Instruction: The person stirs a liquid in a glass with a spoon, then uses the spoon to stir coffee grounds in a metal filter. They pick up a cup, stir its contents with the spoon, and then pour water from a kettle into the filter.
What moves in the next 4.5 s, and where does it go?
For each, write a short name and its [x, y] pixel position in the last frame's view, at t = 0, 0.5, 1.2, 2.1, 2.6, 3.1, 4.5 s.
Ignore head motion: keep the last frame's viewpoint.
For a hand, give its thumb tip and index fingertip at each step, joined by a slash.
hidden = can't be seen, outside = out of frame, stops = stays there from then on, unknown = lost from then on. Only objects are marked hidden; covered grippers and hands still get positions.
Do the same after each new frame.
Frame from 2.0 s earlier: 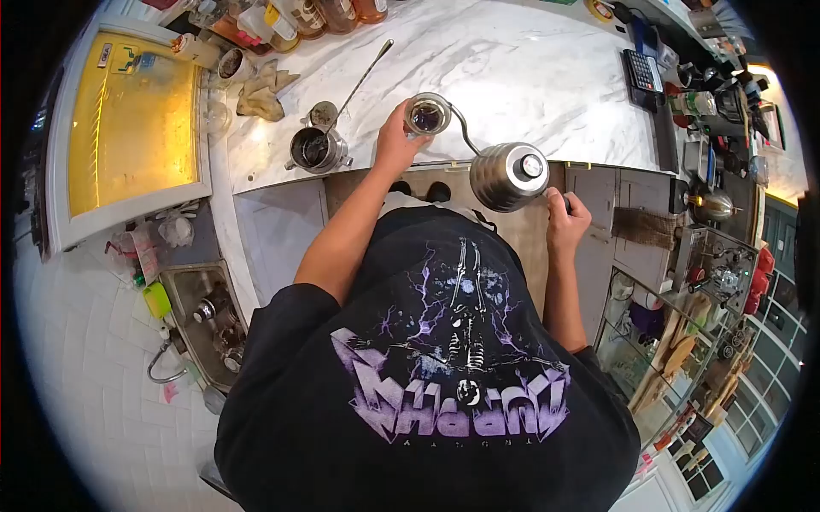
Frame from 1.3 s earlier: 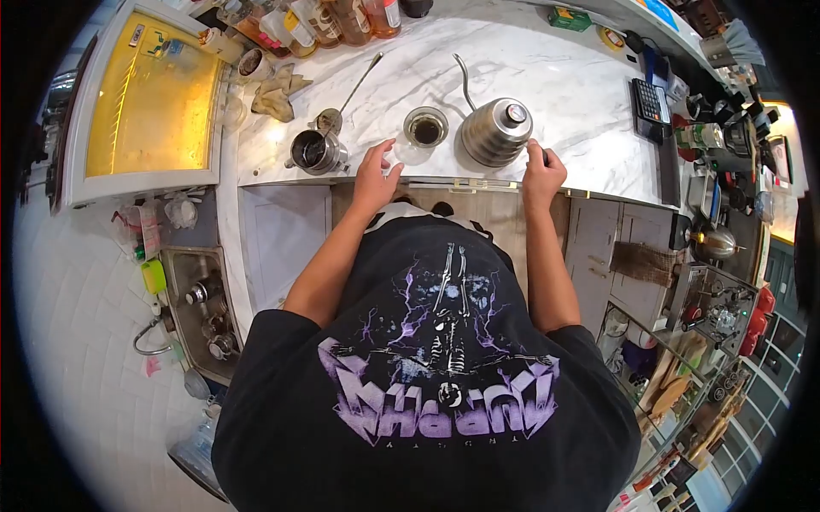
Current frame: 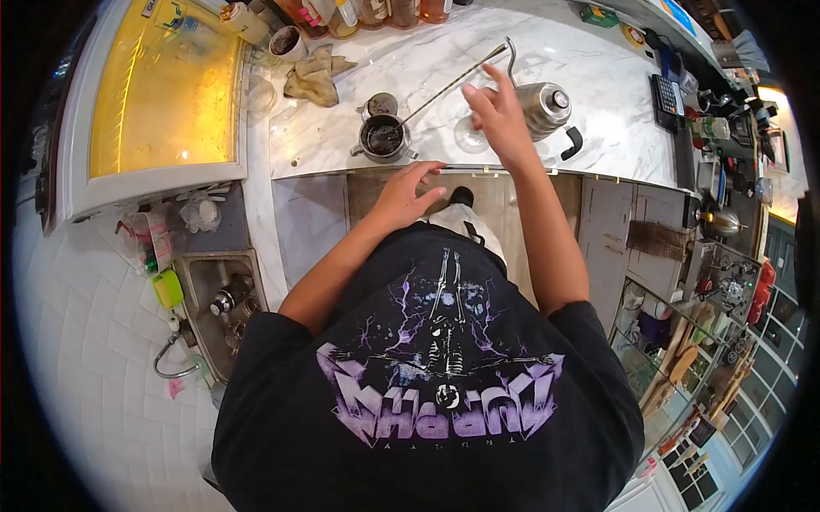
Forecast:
long metal bar spoon: [448, 87] [459, 108] [547, 133] [557, 135] [557, 136] [563, 140] [557, 126]
left hand: [441, 193]/[442, 166] [421, 197]/[426, 171] [480, 152]/[464, 115] [481, 145]/[470, 112] [481, 142]/[471, 110] stops
right hand: [466, 88]/[485, 70] [465, 98]/[450, 108] [546, 133]/[541, 128] [557, 133]/[544, 137] [559, 132]/[547, 135] [573, 139]/[556, 137] [555, 124]/[544, 127]

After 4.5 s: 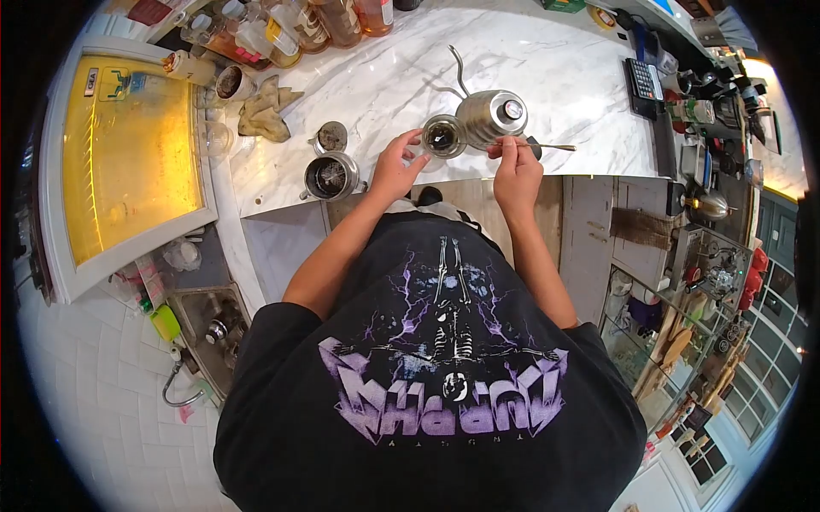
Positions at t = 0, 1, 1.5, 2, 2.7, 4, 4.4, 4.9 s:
long metal bar spoon: [507, 143] [518, 157] [516, 161] [499, 152] [500, 147] [497, 150] [512, 157] [499, 152]
right hand: [506, 140]/[495, 143] [523, 153]/[508, 152] [529, 160]/[511, 159] [493, 151]/[490, 151] [496, 142]/[491, 143] [492, 145]/[487, 144] [514, 153]/[505, 154] [496, 149]/[488, 147]

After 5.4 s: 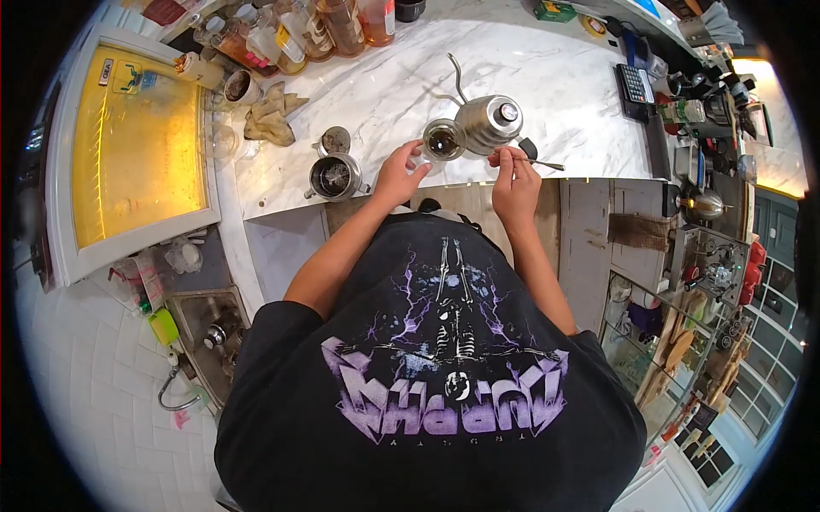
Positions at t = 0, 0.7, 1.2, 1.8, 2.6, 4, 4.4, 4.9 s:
right hand: [505, 152]/[496, 150] [517, 152]/[506, 152] [503, 146]/[496, 147] [522, 147]/[507, 148] [502, 142]/[493, 145] [510, 151]/[497, 152] [524, 155]/[507, 154] [507, 153]/[496, 156]

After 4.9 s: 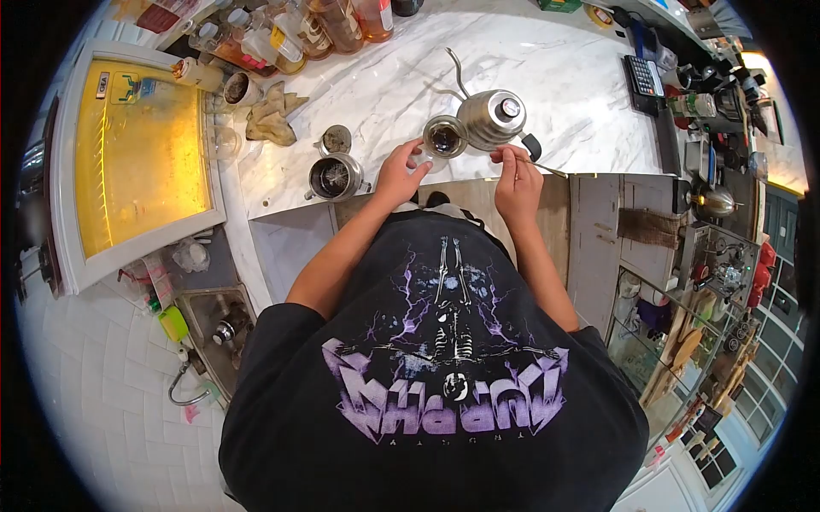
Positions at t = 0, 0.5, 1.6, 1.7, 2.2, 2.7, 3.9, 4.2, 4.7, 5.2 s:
long metal bar spoon: [506, 155] [503, 155] [503, 154] [499, 158] [498, 156] [493, 168] [508, 158] [507, 159] [513, 154] [512, 145]
right hand: [507, 151]/[497, 154] [502, 154]/[495, 157] [497, 154]/[494, 153] [495, 156]/[491, 154] [492, 156]/[491, 154] [489, 165]/[485, 163] [508, 156]/[496, 159] [509, 157]/[497, 159] [525, 149]/[510, 150] [519, 140]/[506, 142]

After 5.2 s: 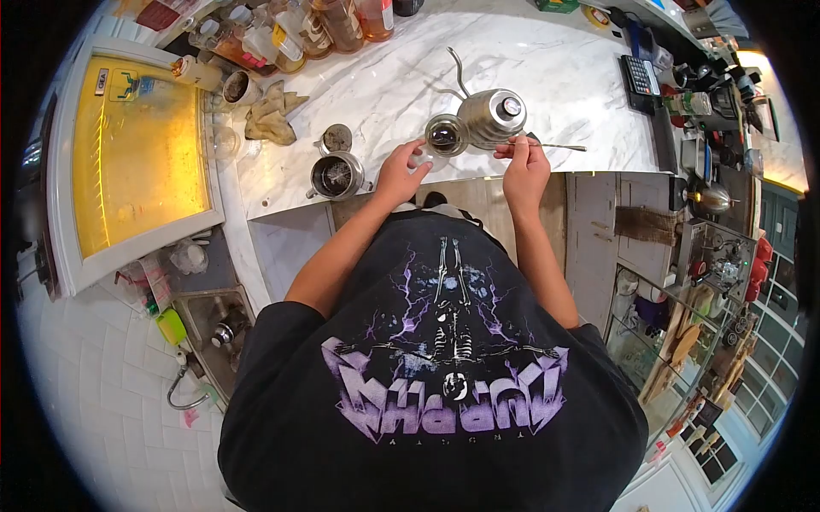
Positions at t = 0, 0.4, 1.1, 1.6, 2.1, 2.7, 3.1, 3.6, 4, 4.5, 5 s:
long metal bar spoon: [514, 143] [514, 148] [524, 155] [520, 151] [507, 146] [512, 153] [517, 149] [513, 152] [500, 154] [504, 152] [514, 152]
right hand: [520, 138]/[508, 141] [521, 144]/[507, 145] [541, 153]/[527, 152] [530, 148]/[516, 148] [507, 141]/[496, 143] [515, 150]/[503, 150] [527, 145]/[511, 144] [516, 149]/[504, 151] [499, 151]/[492, 153] [504, 149]/[494, 152] [524, 148]/[510, 148]

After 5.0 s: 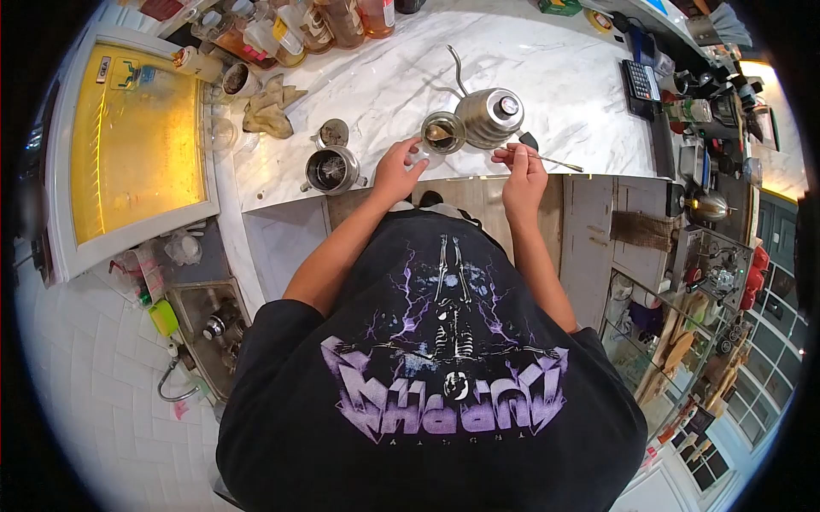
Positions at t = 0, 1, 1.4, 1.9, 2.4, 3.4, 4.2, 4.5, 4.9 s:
long metal bar spoon: [510, 151] [504, 154] [519, 155] [508, 156] [501, 160] [525, 159] [407, 162] [408, 164] [376, 183]
left hand: [426, 164]/[418, 139] [427, 163]/[419, 139] [426, 163]/[420, 139] [427, 164]/[417, 129] [429, 165]/[421, 129] [423, 184]/[418, 160] [326, 219]/[323, 205] [318, 218]/[318, 202] [314, 211]/[315, 195]
right hand: [520, 148]/[506, 147] [527, 154]/[514, 154] [529, 152]/[515, 151] [526, 156]/[511, 154] [526, 165]/[513, 162] [559, 173]/[546, 168] [448, 156]/[430, 159] [449, 162]/[433, 163] [384, 180]/[377, 182]

